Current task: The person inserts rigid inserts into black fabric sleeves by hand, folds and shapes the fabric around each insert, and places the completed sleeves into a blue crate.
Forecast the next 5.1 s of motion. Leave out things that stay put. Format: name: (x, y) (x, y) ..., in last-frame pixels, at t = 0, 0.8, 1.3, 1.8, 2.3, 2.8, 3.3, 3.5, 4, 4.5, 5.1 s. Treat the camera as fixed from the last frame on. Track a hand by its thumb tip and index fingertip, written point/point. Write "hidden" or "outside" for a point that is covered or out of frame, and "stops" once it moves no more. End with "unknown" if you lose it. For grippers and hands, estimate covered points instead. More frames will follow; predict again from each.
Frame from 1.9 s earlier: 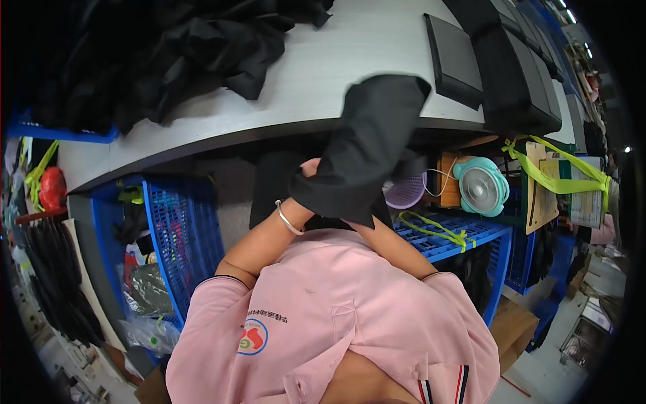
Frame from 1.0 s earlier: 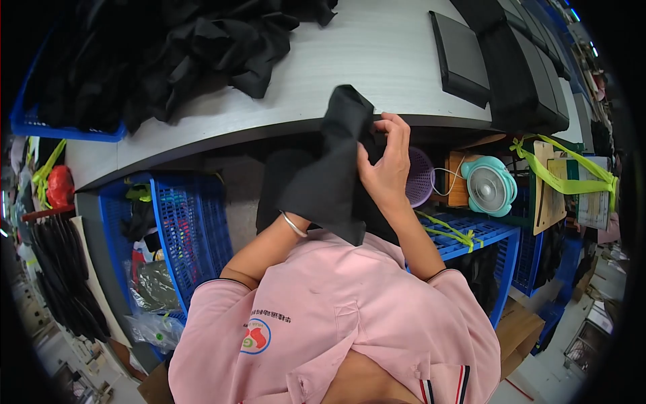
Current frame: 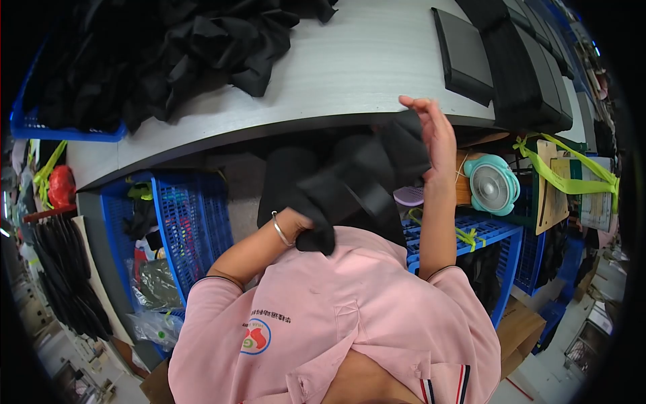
black fabric sleeve with loop: (358, 182) (327, 140) (349, 65) (366, 50) (369, 49) (366, 46) (368, 45) (374, 44) (380, 46) stops
dark gray rigid insert sheet: (464, 52) (464, 52) (464, 52) (464, 52) (464, 52) (464, 52) (464, 52) (464, 52) (464, 52) (467, 43) (363, 109)
left hand: (351, 187)/(358, 164) (288, 143)/(311, 132) (329, 116)/(329, 100) (323, 55)/(337, 61) (371, 92)/(361, 83) (335, 66)/(327, 65) (356, 76)/(338, 67) (332, 71)/(328, 63) (350, 62)/(350, 54) (375, 77)/(362, 48) (342, 135)/(385, 118)
right hand: (434, 101)/(415, 101) (401, 151)/(392, 141) (416, 43)/(412, 41) (361, 104)/(367, 97) (354, 98)/(361, 86) (403, 78)/(406, 79) (383, 90)/(396, 70) (407, 92)/(413, 68) (412, 79)/(422, 65) (465, 59)/(468, 63) (387, 186)/(384, 187)

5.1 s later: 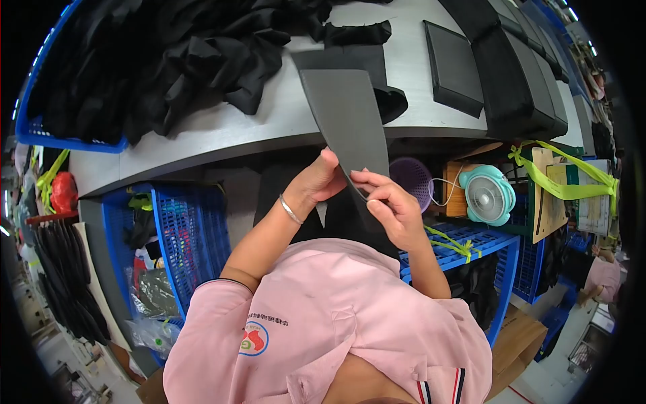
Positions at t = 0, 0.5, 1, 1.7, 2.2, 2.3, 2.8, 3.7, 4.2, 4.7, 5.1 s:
black fabric sleeve with loop: (371, 63) (371, 63) (371, 63) (378, 67) (393, 108) (397, 105) (393, 107) (394, 102) (380, 86) (365, 88) (358, 108)
dark gray rigid insert sheet: (348, 126) (313, 135) (344, 148) (378, 152) (377, 177) (381, 174) (391, 173) hidden hidden hidden (352, 69)
left hand: (325, 153)/(371, 135) (329, 152)/(340, 124) (366, 163)/(371, 145) (367, 123)/(393, 106) (354, 165)/(366, 124) (362, 173)/(361, 119) (365, 157)/(382, 122) (351, 149)/(350, 120) (349, 143)/(361, 141) (363, 162)/(369, 161) (329, 160)/(338, 155)
right hand: (371, 201)/(368, 202) (383, 193)/(385, 193) (380, 194)/(382, 174) (392, 154)/(394, 139) (396, 135)/(395, 123) (403, 130)/(399, 118) (409, 131)/(398, 118) (384, 128)/(387, 117) (354, 135)/(355, 118) (344, 138)/(343, 126) (334, 164)/(342, 158)

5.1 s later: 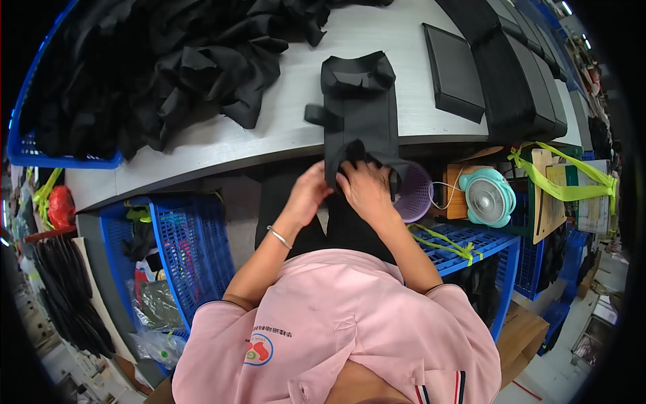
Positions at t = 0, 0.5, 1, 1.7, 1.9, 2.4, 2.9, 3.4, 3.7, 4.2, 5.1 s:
black fabric sleeve with loop: (360, 119) (368, 174) (367, 179) (412, 224) (439, 236) (510, 266) hidden hidden hidden hidden hidden
dark gray rigid insert sheet: (353, 78) (375, 125) (370, 138) (431, 183) (469, 210) hidden hidden hidden hidden hidden hidden
black fabric sleeve with loop: hidden hidden hidden hidden hidden hidden (260, 79) (393, 117) (385, 119) (363, 114) (399, 200)
left hand: (331, 173)/(340, 167) (349, 178)/(349, 165) (336, 175)/(341, 165) (382, 204)/(398, 203) (410, 229)/(416, 221) (369, 210)/(372, 201) (270, 102)/(264, 91) (349, 127)/(356, 121) (364, 157)/(362, 129) (388, 173)/(390, 169) (389, 192)/(376, 135)
right hand: (336, 177)/(344, 170) (400, 175)/(401, 174) (390, 189)/(385, 178) (431, 232)/(440, 210) (457, 242)/(466, 230) (526, 280)/(530, 289) (420, 215)/(428, 203) (374, 171)/(385, 158) (386, 163)/(389, 151) (354, 175)/(358, 170) (393, 156)/(383, 148)

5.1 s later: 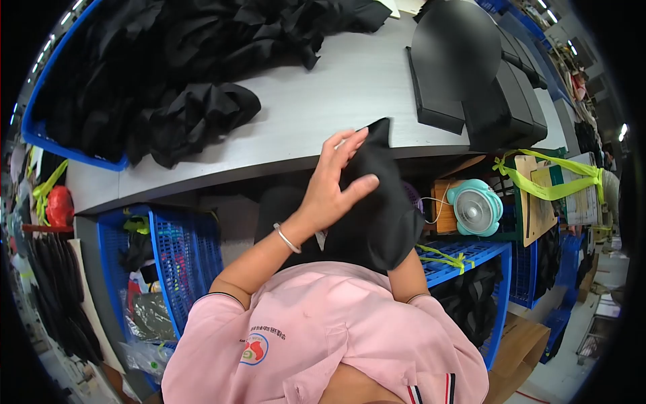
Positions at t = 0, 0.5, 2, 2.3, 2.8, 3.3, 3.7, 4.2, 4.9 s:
black fabric sleeve with loop: (386, 197) (374, 160) (356, 243) (309, 187) (305, 193) (322, 206) (308, 193) (323, 128) (338, 108)
left hand: (375, 185)/(363, 137) (350, 172)/(350, 177) (378, 245)/(386, 249) (323, 194)/(326, 181) (317, 198)/(324, 173) (323, 215)/(325, 188) (311, 196)/(318, 177) (308, 162)/(315, 153) (312, 128)/(294, 106)
right hand: (380, 162)/(370, 155) (357, 140)/(348, 134) (284, 226)/(289, 233) (337, 194)/(332, 193) (354, 168)/(351, 169) (383, 130)/(370, 118) (344, 180)/(344, 166) (385, 96)/(380, 93) (342, 143)/(339, 138)

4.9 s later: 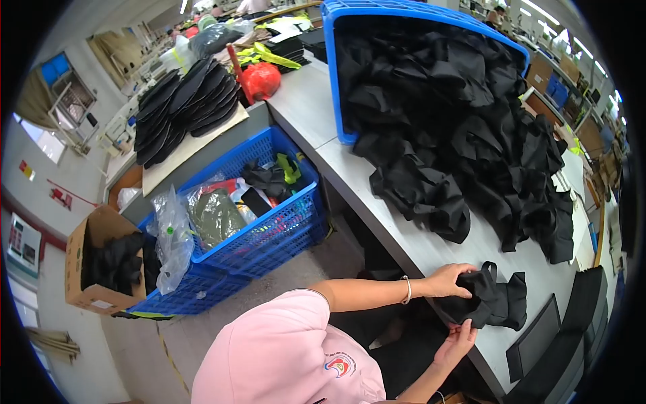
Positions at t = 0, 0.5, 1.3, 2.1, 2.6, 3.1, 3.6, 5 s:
black fabric sleeve with loop: (493, 299) (489, 293) (494, 292) (497, 288) stops
dark gray rigid insert sheet: (533, 336) (533, 336) (533, 336) (541, 333) (538, 331) (537, 329) (535, 334) (455, 330)
left hand: (470, 294)/(476, 267) (482, 293)/(481, 294) (475, 298)/(481, 278) (481, 283)/(477, 277) (480, 270)/(475, 280) (474, 303)/(471, 306) (458, 313)/(459, 318) (438, 350)/(454, 341)
right hand: (470, 321)/(471, 315) (484, 323)/(488, 311) (493, 327)/(500, 328) (521, 339)/(535, 343) (534, 340)/(535, 341) (528, 341)/(534, 345) (532, 342)/(534, 344) (422, 363)/(439, 359)

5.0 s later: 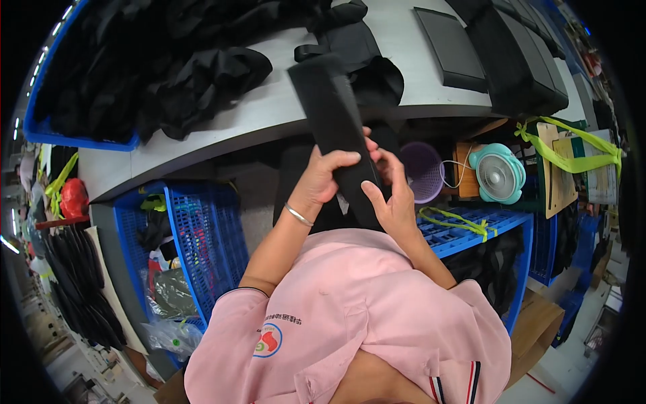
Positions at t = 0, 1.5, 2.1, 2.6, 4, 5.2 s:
black fabric sleeve with loop: (355, 50) (401, 91) (406, 90) (403, 90) (383, 82) (355, 92)
dark gray rigid insert sheet: (337, 126) (397, 146) (406, 143) (400, 143) hidden hidden
left hand: (358, 156)/(365, 130) (386, 146)/(399, 107) (380, 128)/(393, 94) (387, 128)/(394, 100) (373, 138)/(380, 139) (378, 93)/(372, 49)
right hand: (369, 179)/(379, 157) (409, 106)/(404, 96) (420, 104)/(406, 96) (416, 103)/(403, 98) (370, 122)/(370, 113) (387, 149)/(401, 126)

